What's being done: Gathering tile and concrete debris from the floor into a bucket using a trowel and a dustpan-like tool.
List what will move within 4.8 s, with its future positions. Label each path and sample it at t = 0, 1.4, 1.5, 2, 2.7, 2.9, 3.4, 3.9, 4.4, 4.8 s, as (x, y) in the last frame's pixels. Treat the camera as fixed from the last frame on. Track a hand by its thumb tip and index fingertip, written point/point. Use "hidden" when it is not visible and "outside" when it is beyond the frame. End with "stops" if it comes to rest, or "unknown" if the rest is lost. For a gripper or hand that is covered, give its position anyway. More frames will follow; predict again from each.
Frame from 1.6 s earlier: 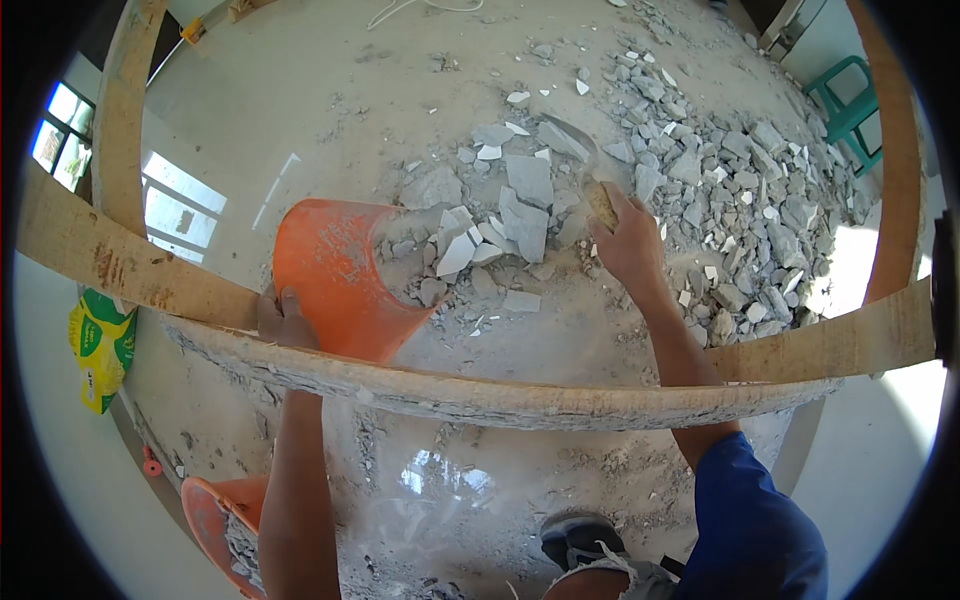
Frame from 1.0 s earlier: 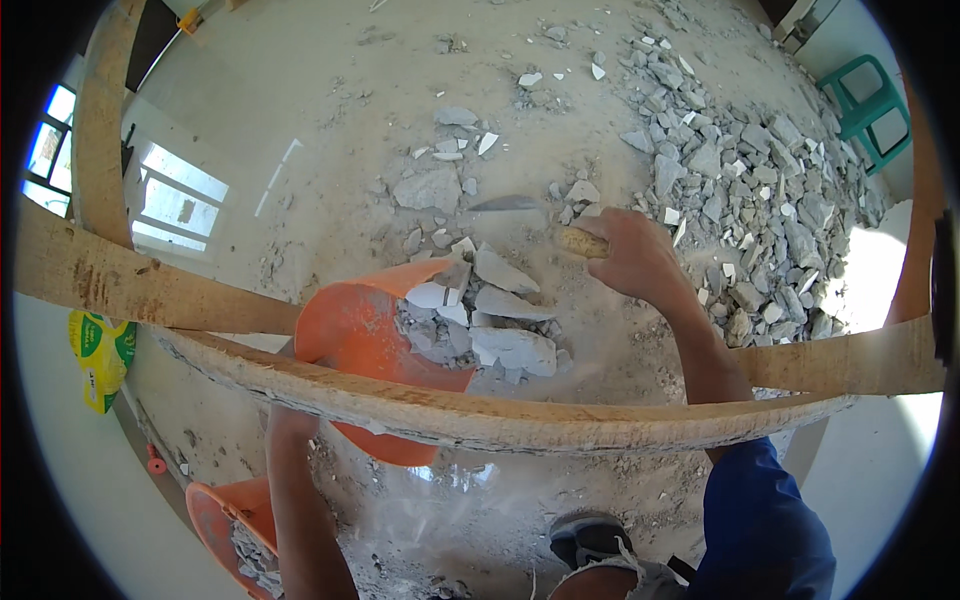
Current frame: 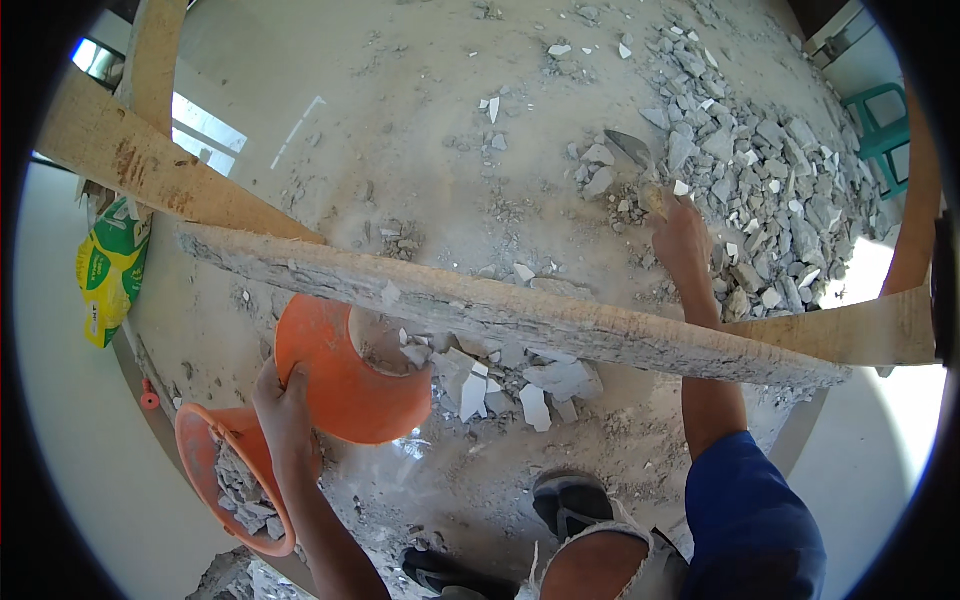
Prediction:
trowel with wooden handle: (645, 172) (576, 358) (579, 356) (586, 363) (588, 395) (588, 395) (588, 395) (588, 395) (588, 395) (639, 417)
orange plastic scoop sheet: (354, 375) (410, 460) (415, 458) (413, 457) (396, 455) (395, 454) (396, 458) (404, 451) (396, 434) (408, 436)
left hand: (300, 364)/(304, 356) (395, 459)/(338, 421) (403, 472)/(355, 430) (456, 456)/(424, 420) (426, 523)/(424, 467) (411, 497)/(404, 446) (370, 419)/(352, 400) (373, 413)/(355, 373) (364, 380)/(355, 347) (389, 367)/(373, 349)
right hand: (658, 217)/(667, 187) (581, 383)/(593, 359) (589, 382)/(599, 348) (594, 388)/(604, 360) (508, 498)/(486, 460) (460, 485)/(451, 475) (455, 510)/(443, 497) (468, 505)/(465, 493) (585, 395)/(598, 360) (645, 442)/(663, 417)

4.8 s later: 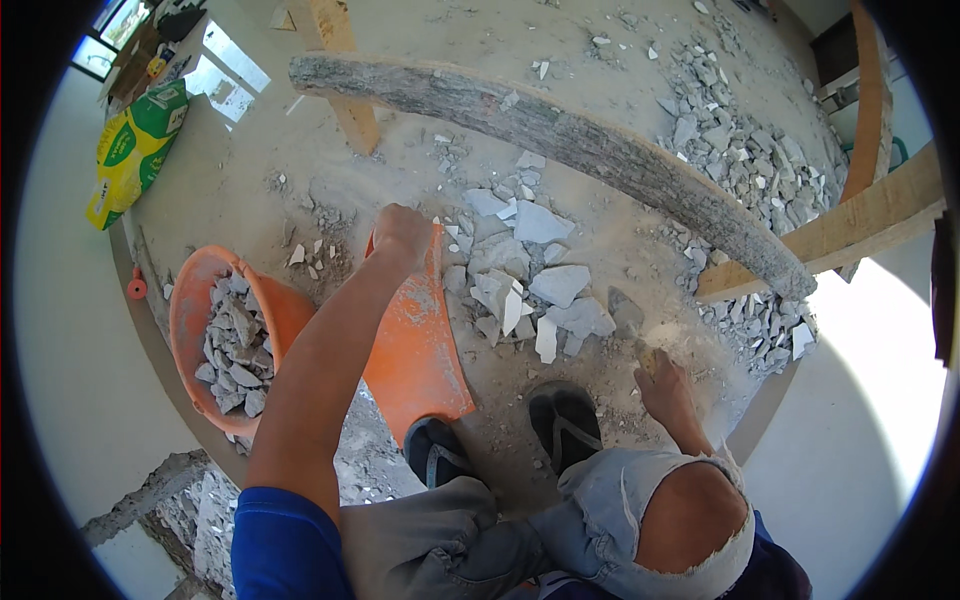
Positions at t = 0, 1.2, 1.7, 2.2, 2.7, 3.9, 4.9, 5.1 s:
trowel with wooden handle: (636, 339) (460, 344) (517, 225) (443, 328) (502, 357) (544, 406) (502, 250) (460, 186)
orange plastic scoop sheet: (415, 333) (397, 341) (390, 336) (386, 338) (393, 341) (391, 343) (387, 335) (389, 328)
left hand: (414, 261)/(401, 242) (381, 257)/(367, 236) (381, 253)/(371, 238) (362, 248)/(361, 251) (371, 247)/(372, 241) (372, 257)/(375, 246) (366, 267)/(372, 229) (372, 259)/(372, 224)
right hand: (638, 367)/(654, 351) (487, 362)/(494, 329) (530, 249)/(540, 226) (469, 353)/(470, 318) (520, 390)/(529, 357) (583, 423)/(574, 395) (529, 286)/(528, 249) (482, 207)/(483, 179)

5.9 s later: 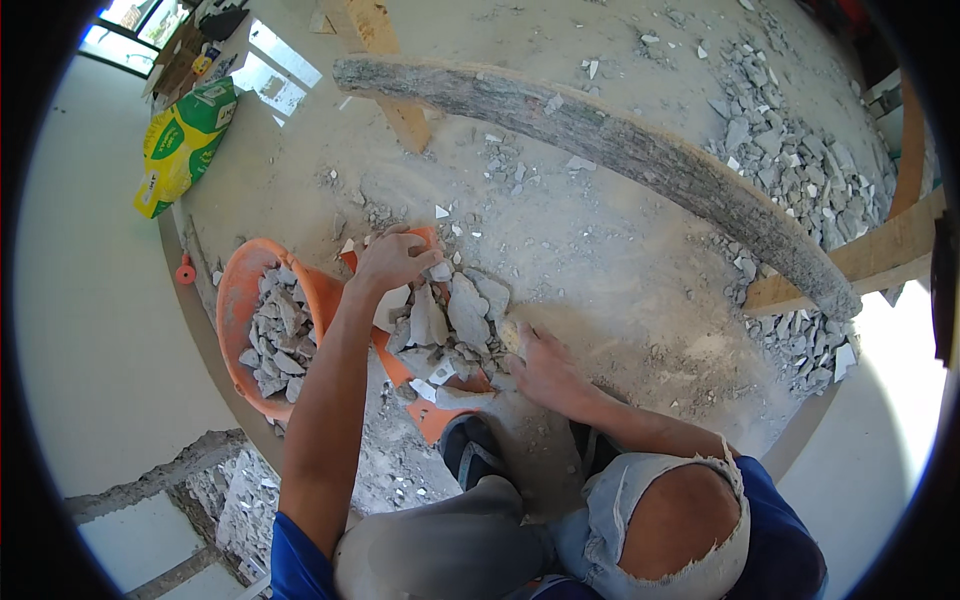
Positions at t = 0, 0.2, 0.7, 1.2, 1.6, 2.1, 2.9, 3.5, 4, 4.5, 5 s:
trowel with wooden handle: (502, 327) (479, 328) (420, 336) (546, 311) (561, 317) (561, 317) (561, 317) (561, 317) (561, 317) (641, 358) (696, 386)
orange plastic scoop sheet: (427, 333) (421, 338) (419, 345) (432, 350) (431, 341) (419, 342) (449, 336) (375, 356) (226, 315) (239, 304) (422, 382)
left hand: (436, 252)/(419, 246) (439, 250)/(421, 255) (442, 246)/(426, 266) (446, 307)/(436, 274) (433, 397)/(413, 377) (439, 425)/(440, 427) (411, 402)/(416, 401) (293, 405)/(307, 401) (203, 381)/(192, 367) (176, 393)/(170, 366) (352, 333)/(350, 322)
right hand: (516, 353)/(528, 315) (489, 359)/(503, 319) (444, 372)/(444, 328) (555, 361)/(559, 320) (446, 282)/(451, 249) (381, 268)/(401, 242) (469, 267)/(474, 263) (419, 175)/(450, 160) (294, 308)/(275, 283) (334, 252)/(299, 198) (522, 306)/(525, 268)

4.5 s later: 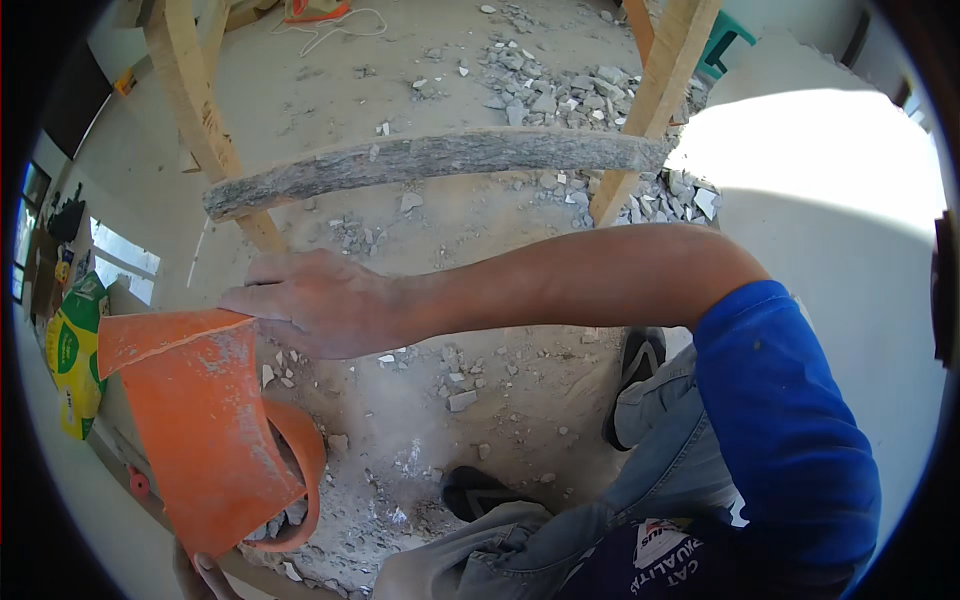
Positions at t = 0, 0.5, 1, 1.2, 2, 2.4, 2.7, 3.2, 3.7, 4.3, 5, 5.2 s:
trowel with wooden handle: (541, 311) (601, 306) (644, 302) (681, 297) (677, 304) (649, 237) (626, 284) (642, 283) (617, 265) (570, 241) (689, 317) (672, 309)
orange plastic scoop sheet: (202, 420) (415, 432) (555, 309) (580, 266) (624, 271) (604, 276) (599, 277) (591, 299) (553, 297) (505, 318) (525, 321) (525, 313)
left hand: (187, 555)/(168, 537) (307, 431)/(300, 426) (457, 269)/(445, 266) (505, 239)/(491, 239) (546, 275)/(537, 274) (519, 266)/(512, 265) (522, 262)/(518, 259) (519, 274)/(513, 273) (474, 274)/(464, 268) (434, 307)/(422, 299) (484, 282)/(452, 293) (517, 288)/(487, 307)
right hand: (266, 327)/(223, 290) (424, 326)/(408, 295) (656, 309)/(662, 315) (686, 296)/(692, 302) (687, 310)/(694, 305) (662, 247)/(663, 238) (651, 292)/(649, 276) (663, 299)/(663, 281) (635, 280)/(633, 258) (600, 250)/(592, 229) (708, 340)/(711, 321) (695, 333)/(700, 315)

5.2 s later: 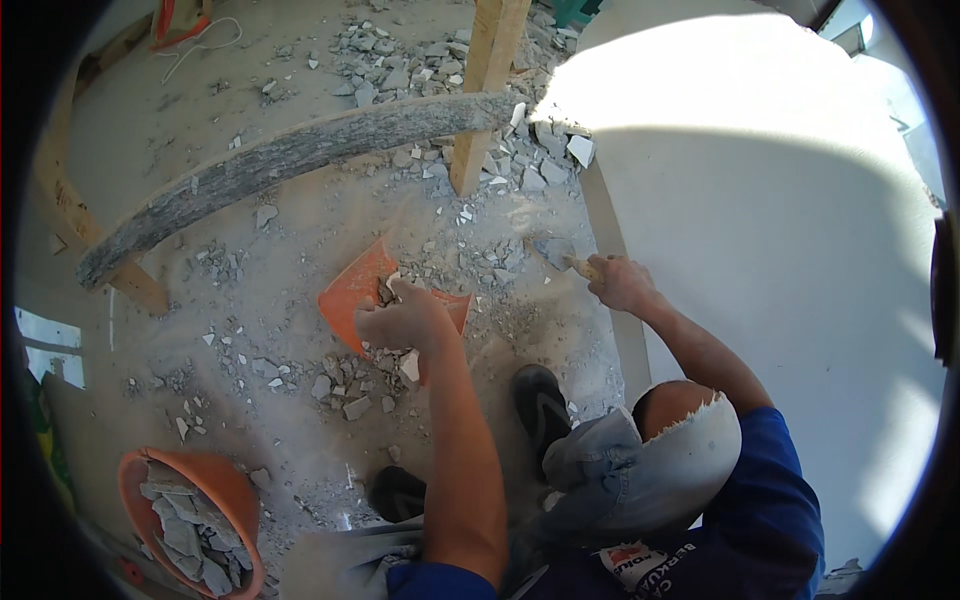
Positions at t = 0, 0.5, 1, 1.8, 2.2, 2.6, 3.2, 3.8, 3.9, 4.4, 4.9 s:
trowel with wooden handle: (570, 261) (502, 277) (535, 301) (431, 269) (441, 293) (506, 303) (504, 303) (529, 287) (550, 275) (521, 184) (508, 206)
orange plastic scoop sheet: (393, 303) (406, 318) (404, 317) (399, 318) (394, 315) (398, 300) stops
left hand: (386, 277)/(361, 303) (440, 363)/(378, 300) (440, 365)/(373, 307) (433, 370)/(370, 307) (420, 371)/(367, 315) (342, 363)/(313, 345) (422, 359)/(396, 363) (369, 415)/(347, 380) (370, 406)/(349, 381) (423, 312)/(390, 280) (394, 336)/(372, 325)
right hand: (596, 284)/(599, 263) (519, 293)/(518, 271) (546, 319)/(553, 302) (468, 275)/(469, 269) (471, 315)/(467, 290) (530, 330)/(526, 301) (531, 329)/(529, 303) (551, 312)/(554, 296) (560, 297)/(564, 285) (535, 193)/(540, 192) (521, 219)/(524, 209)

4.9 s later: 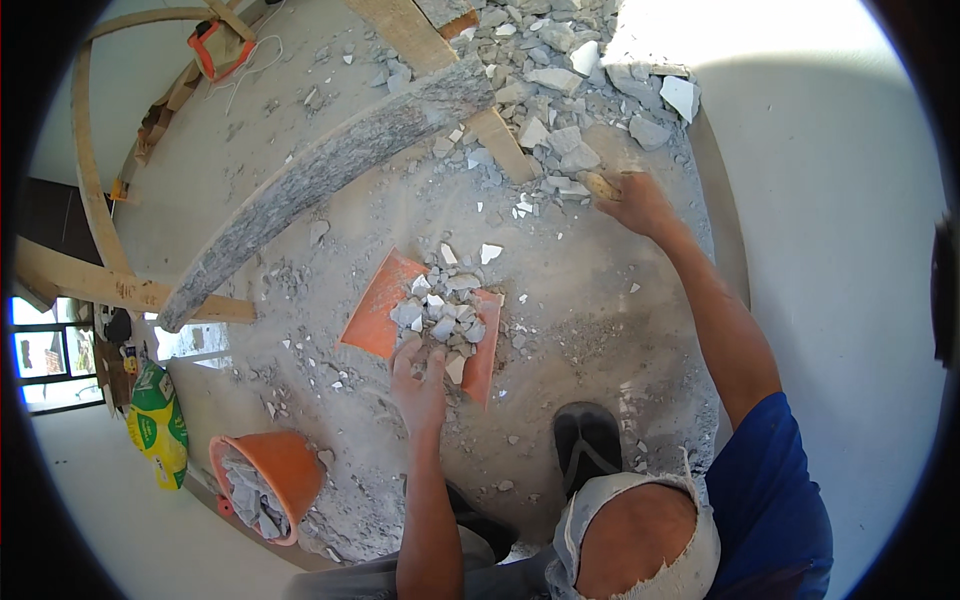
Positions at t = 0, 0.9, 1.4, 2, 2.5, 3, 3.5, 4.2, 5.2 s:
trowel with wooden handle: (588, 181) (622, 260) (564, 146) (572, 145) (516, 270) (591, 288) (591, 288) (591, 288) hidden
orange plastic scoop sheet: (425, 322) (425, 322) (425, 322) (425, 322) (425, 322) (434, 328) (406, 360) (215, 527) (346, 447)
left hand: (437, 353)/(418, 338) (418, 366)/(401, 350) (425, 372)/(407, 355) (426, 378)/(409, 366) (434, 356)/(409, 343) (367, 309)/(353, 286) (323, 363)/(328, 345) (187, 541)/(193, 535) (296, 535)/(325, 536)
right hand: (600, 201)/(606, 186) (638, 285)/(651, 276) (566, 162)/(579, 158) (569, 163)/(581, 156) (559, 305)/(567, 278) (490, 352)/(502, 325) (509, 371)/(495, 343) (239, 505)/(251, 492) (328, 421)/(354, 395)

